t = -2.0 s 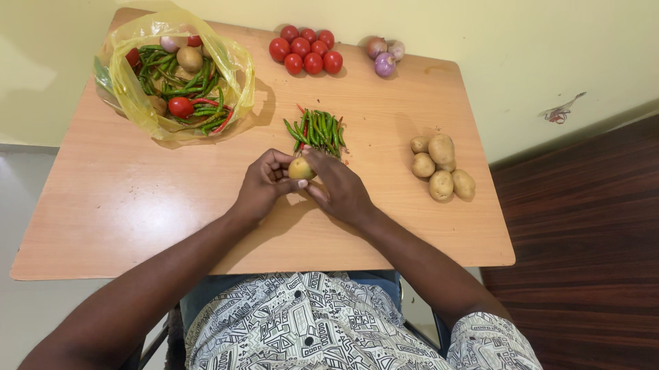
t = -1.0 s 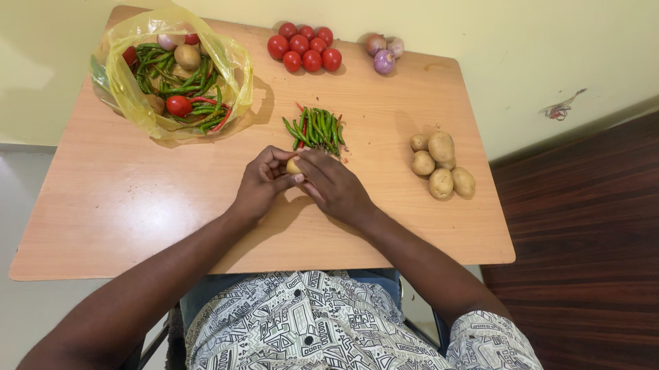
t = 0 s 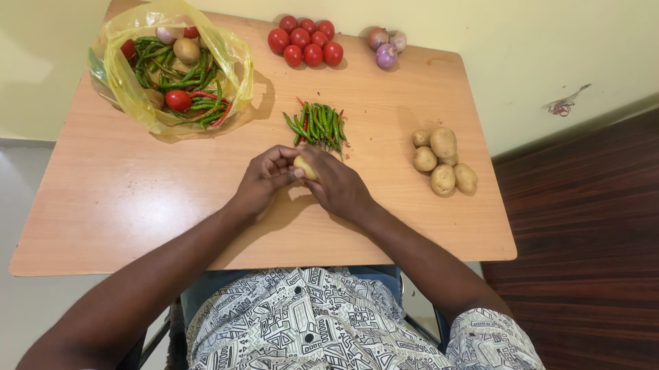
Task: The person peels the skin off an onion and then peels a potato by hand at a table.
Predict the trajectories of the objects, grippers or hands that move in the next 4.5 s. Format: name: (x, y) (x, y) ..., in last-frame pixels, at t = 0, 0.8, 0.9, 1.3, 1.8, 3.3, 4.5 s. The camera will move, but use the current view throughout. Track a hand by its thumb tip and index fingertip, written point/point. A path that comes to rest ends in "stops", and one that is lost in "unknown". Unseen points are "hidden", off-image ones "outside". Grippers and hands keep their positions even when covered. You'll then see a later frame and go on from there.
left hand: (299, 170)/(302, 158) (298, 160)/(305, 162) (297, 165)/(303, 159) (299, 167)/(304, 155) (299, 162)/(307, 158) (301, 171)/(304, 156) (292, 159)/(296, 159)
right hand: (303, 183)/(304, 149) (302, 183)/(304, 148) (301, 183)/(305, 146) (302, 184)/(304, 150) (304, 184)/(305, 148) (306, 181)/(311, 142) (307, 181)/(317, 159)

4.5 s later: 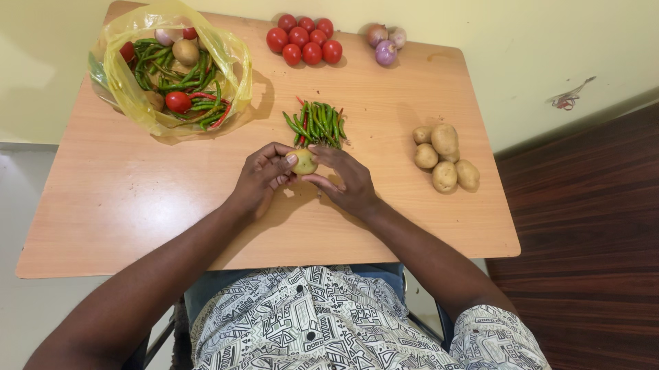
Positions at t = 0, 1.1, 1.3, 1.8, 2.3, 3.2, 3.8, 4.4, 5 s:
left hand: (291, 157)/(296, 157) (302, 172)/(306, 159) (306, 182)/(305, 158) (305, 178)/(306, 159) (307, 179)/(303, 161) (295, 165)/(301, 158) (297, 164)/(299, 157) (296, 167)/(299, 152) (297, 170)/(298, 155)
right hand: (307, 179)/(316, 157) (301, 184)/(304, 150) (306, 184)/(307, 147) (305, 181)/(308, 157) (303, 187)/(297, 159) (303, 181)/(302, 147) (303, 181)/(303, 143) stops

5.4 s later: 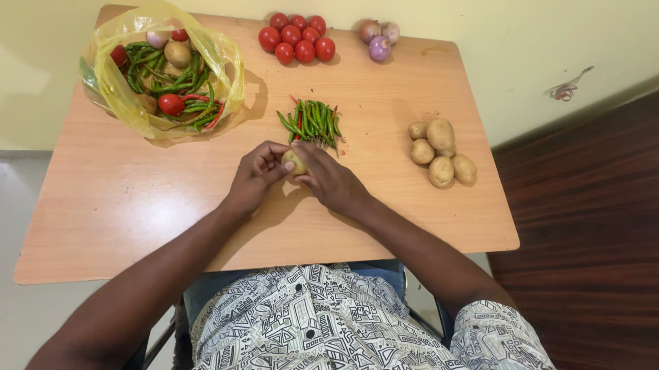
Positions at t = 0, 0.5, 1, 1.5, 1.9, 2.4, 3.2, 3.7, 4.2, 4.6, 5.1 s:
left hand: (292, 165)/(293, 154) (289, 165)/(290, 153) (286, 158)/(291, 165) (291, 166)/(291, 150) (284, 156)/(290, 164) (290, 165)/(295, 154) (299, 181)/(296, 159) (299, 180)/(292, 158) (296, 175)/(294, 156) (294, 173)/(296, 159) (293, 169)/(294, 154)

